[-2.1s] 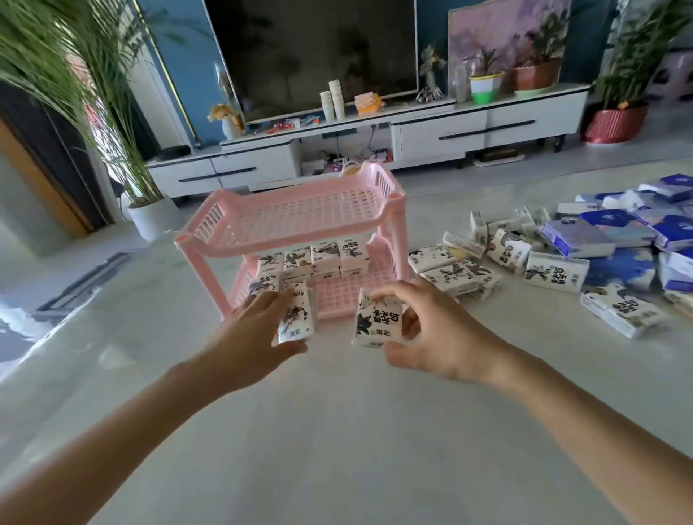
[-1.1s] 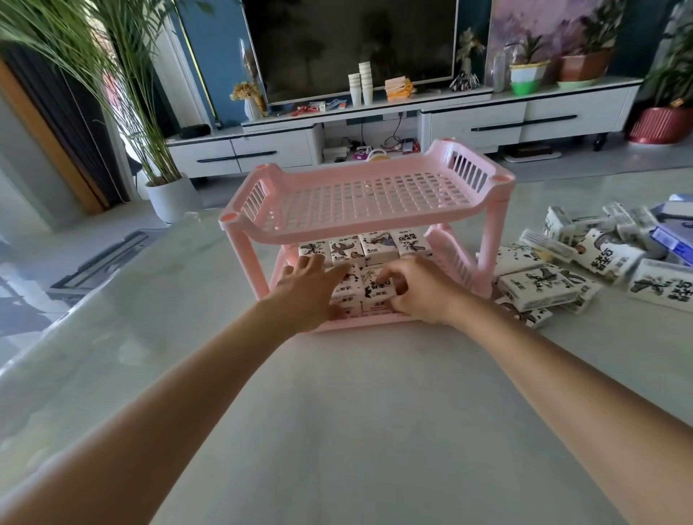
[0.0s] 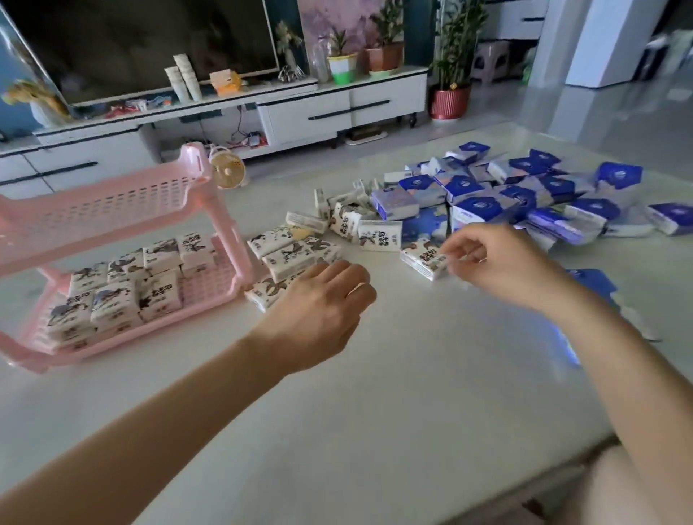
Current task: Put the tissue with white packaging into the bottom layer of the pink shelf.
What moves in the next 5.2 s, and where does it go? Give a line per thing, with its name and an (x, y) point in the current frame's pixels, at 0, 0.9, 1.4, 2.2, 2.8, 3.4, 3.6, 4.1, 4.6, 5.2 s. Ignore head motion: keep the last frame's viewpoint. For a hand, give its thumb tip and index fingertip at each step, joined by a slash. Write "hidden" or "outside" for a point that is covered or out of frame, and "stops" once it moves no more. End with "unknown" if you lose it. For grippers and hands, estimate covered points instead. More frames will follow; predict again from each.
white tissue pack with black lettering: (379, 235) (384, 241) (261, 325) (164, 283) (173, 289) (160, 284) stops
white tissue pack with dark cartoon print: (424, 258) (395, 270) (343, 314) (201, 281) (202, 281) (203, 282) (203, 282) (203, 282) (203, 282) hidden
white tissue pack with cartoon figure: (292, 258) (292, 258) (292, 258) (292, 258) (292, 258) (292, 258) (282, 259) (262, 281) (184, 271) (185, 276)
left hand: (351, 299)/(360, 300) (391, 240)/(379, 230) (248, 314)/(247, 302) (134, 268)/(128, 241) (168, 288)/(169, 259) (222, 305)/(242, 296) (226, 329)/(245, 315) (121, 360)/(143, 343) (96, 363)/(116, 336) (110, 315)/(70, 284)
right hand: (447, 263)/(435, 254) (405, 271)/(405, 247) (342, 326)/(338, 297) (178, 283)/(199, 262) (177, 289)/(192, 291) (298, 263)/(308, 231) (263, 275)/(286, 235) (250, 303)/(263, 273) (178, 285)/(172, 254) (177, 281)/(183, 266)

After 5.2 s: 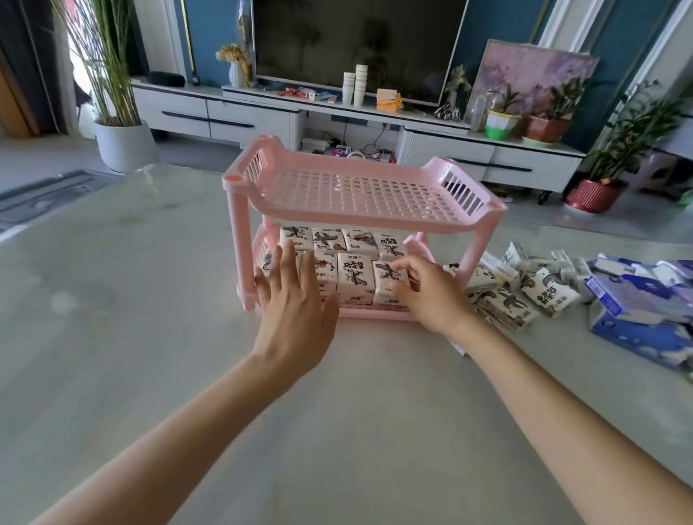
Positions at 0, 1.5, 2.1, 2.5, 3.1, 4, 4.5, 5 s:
left hand: (329, 287)/(307, 243) (332, 291)/(310, 254) (316, 226)/(283, 223) (282, 235)/(281, 231) (309, 233)/(298, 220) (320, 295)/(334, 245) (366, 286)/(365, 238) (355, 298)/(364, 244)
right hand: (385, 280)/(387, 266) (401, 230)/(422, 229) (388, 218)/(389, 226) (397, 225)/(406, 226) (393, 225)/(399, 225) (373, 297)/(390, 232) (376, 304)/(385, 238) (382, 301)/(380, 242)

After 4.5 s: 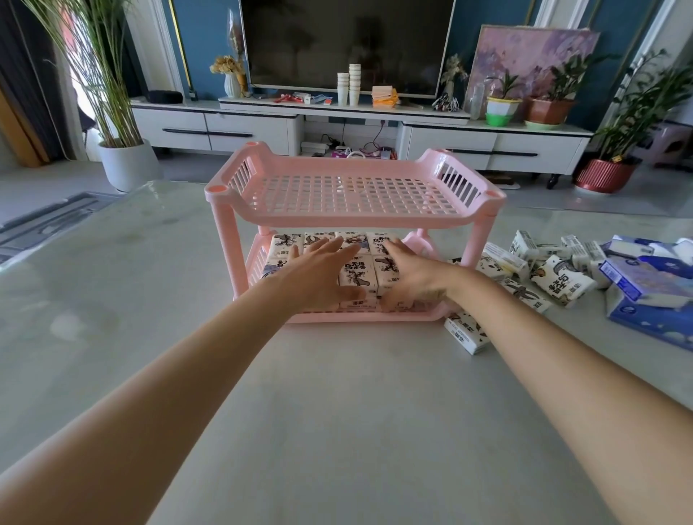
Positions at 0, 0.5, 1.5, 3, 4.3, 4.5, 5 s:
white tissue pack with dark bird print: (468, 330) (468, 330) (468, 330) (468, 330) (589, 372) (556, 381) (363, 355)
white tissue pack with blue and black print: (488, 267) (488, 267) (488, 267) (488, 267) (488, 267) (488, 267) (471, 275)
left hand: (367, 289)/(362, 239) (356, 301)/(362, 245) (274, 278)/(311, 228) (344, 289)/(332, 235) (564, 371)/(510, 308) (531, 379)/(481, 321) (376, 352)/(344, 315)
right hand: (378, 306)/(384, 237) (385, 302)/(379, 242) (397, 299)/(394, 241) (390, 291)/(394, 245) (592, 397)/(581, 384) (556, 354)/(544, 328) (479, 290)/(460, 250)

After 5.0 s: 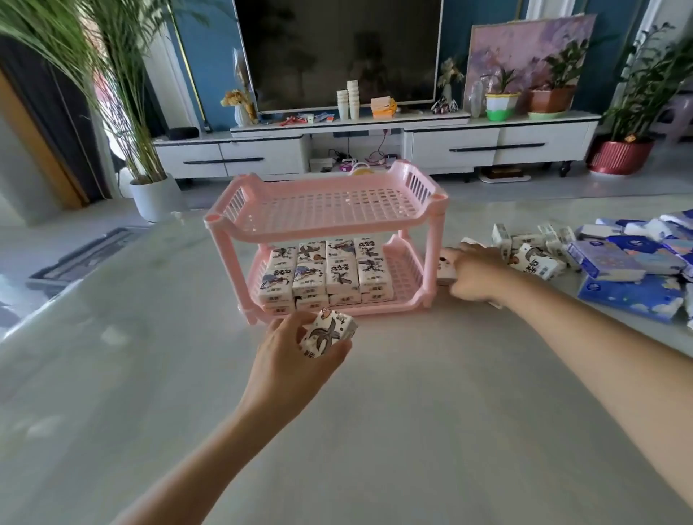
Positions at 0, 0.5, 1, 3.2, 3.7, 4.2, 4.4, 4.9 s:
white tissue pack with dark bird print: (326, 334) (289, 322) (309, 289) (305, 283) (316, 287) (318, 284) (312, 280) (317, 286)
white tissue pack with blue and black print: (447, 268) (415, 328) (349, 256) hidden hidden (341, 270) (341, 270) (354, 257)
left hand: (348, 336)/(323, 309) (297, 313)/(288, 320) (306, 279)/(303, 289) (302, 276)/(307, 300) (315, 282)/(318, 302) (320, 277)/(321, 296) (314, 273)/(314, 297) (320, 281)/(319, 302)
right hand: (452, 281)/(435, 247) (410, 318)/(417, 315) (381, 256)/(381, 217) unknown

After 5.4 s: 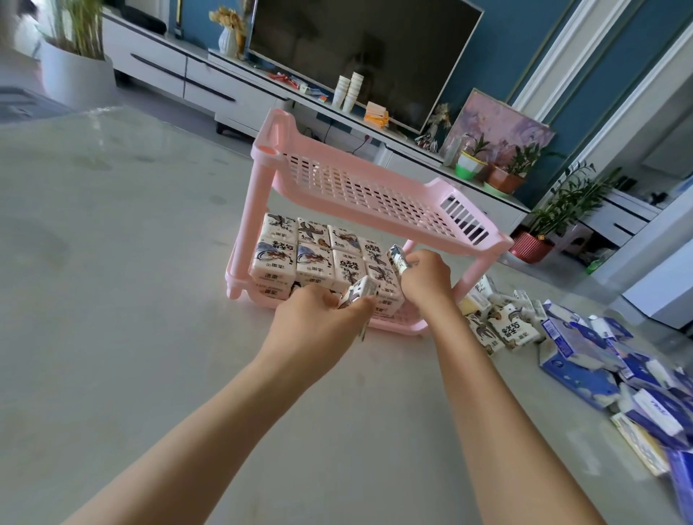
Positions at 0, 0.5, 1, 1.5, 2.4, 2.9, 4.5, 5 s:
white tissue pack with dark bird print: (358, 297) (364, 318) (430, 301) (422, 272) (409, 277) (402, 261) (386, 266) (386, 266)
left hand: (371, 291)/(345, 314) (373, 300)/(379, 321) (380, 297)/(386, 296) (390, 304)/(395, 268) (391, 299)/(392, 271) (389, 300)/(390, 273) (384, 296)/(386, 273) (396, 296)/(375, 246)
right hand: (417, 276)/(410, 253) (367, 353)/(355, 297) (425, 305)/(426, 288) (411, 297)/(419, 277) (423, 289)/(413, 277) (419, 263)/(414, 258) unknown

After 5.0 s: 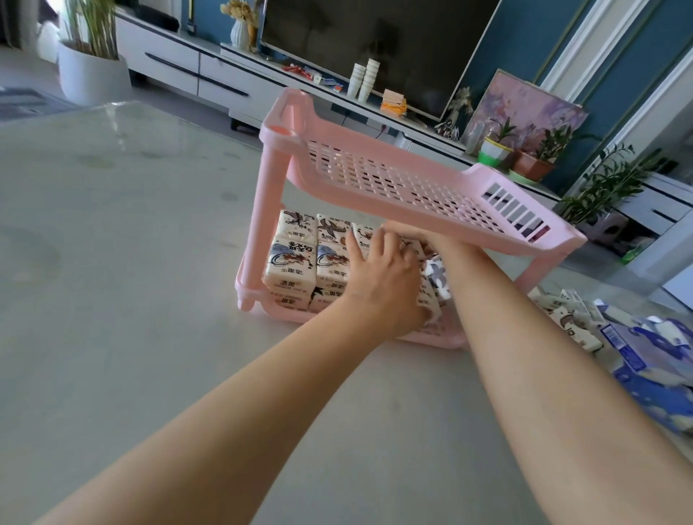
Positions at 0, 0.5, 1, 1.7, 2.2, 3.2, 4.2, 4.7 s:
white tissue pack with dark bird print: (436, 278) (444, 269) (442, 264) (427, 278) (431, 284) (429, 281) (487, 294) (487, 294)
left hand: (433, 304)/(405, 246) (438, 311)/(411, 234) (438, 304)/(410, 241) (439, 309)/(412, 235) (444, 316)/(429, 242) (441, 314)/(425, 242) (561, 402)/(527, 404) (504, 399)/(499, 401)

